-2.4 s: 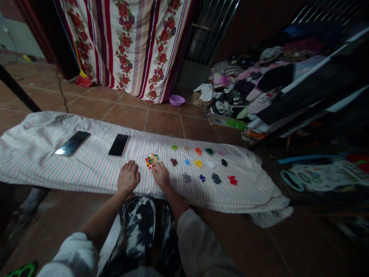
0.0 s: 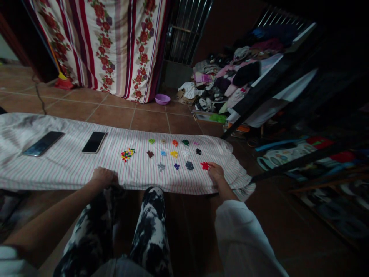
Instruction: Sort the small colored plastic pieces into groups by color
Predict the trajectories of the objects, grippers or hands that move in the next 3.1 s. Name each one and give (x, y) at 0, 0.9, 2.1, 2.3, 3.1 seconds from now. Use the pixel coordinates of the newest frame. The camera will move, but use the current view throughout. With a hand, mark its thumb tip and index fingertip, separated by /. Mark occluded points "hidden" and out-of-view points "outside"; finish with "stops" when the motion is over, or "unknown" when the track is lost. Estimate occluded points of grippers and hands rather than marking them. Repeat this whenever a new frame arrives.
left hand: (118, 182)/(113, 181) (123, 181)/(115, 177) (113, 179)/(115, 174) stops

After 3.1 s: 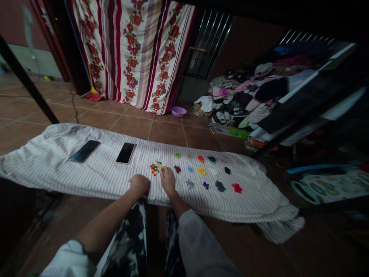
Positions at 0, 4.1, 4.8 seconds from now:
small dark green plastic piece: (161, 168) (214, 160) hidden
right hand: (163, 172)/(160, 171) (213, 160)/(214, 159) (160, 169)/(156, 168)

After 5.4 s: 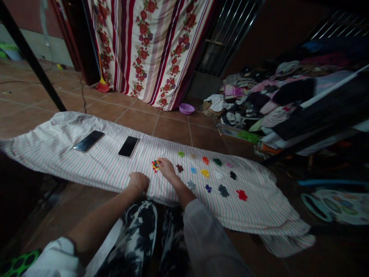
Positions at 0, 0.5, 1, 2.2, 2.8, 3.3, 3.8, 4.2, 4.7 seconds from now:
small dark green plastic piece: hidden (160, 160) (175, 165) (222, 165) (221, 165) (221, 164) hidden hidden hidden
left hand: (145, 188)/(143, 185) (143, 186)/(143, 184) (142, 184)/(142, 184) (144, 181)/(142, 183) (144, 180)/(142, 183) (146, 185)/(144, 184) (147, 185)/(144, 184) (143, 182)/(143, 183) (143, 184)/(142, 184)
right hand: (159, 165)/(156, 164) (163, 161)/(162, 161) (176, 164)/(177, 163) (223, 165)/(225, 165) unknown

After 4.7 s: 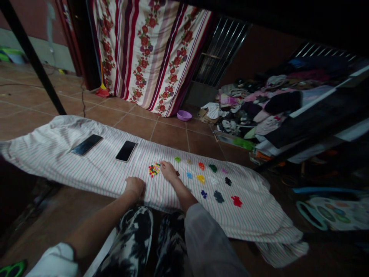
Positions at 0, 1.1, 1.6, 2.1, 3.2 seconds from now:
small white plastic piece: (161, 163) hidden (216, 174) (220, 176) hidden

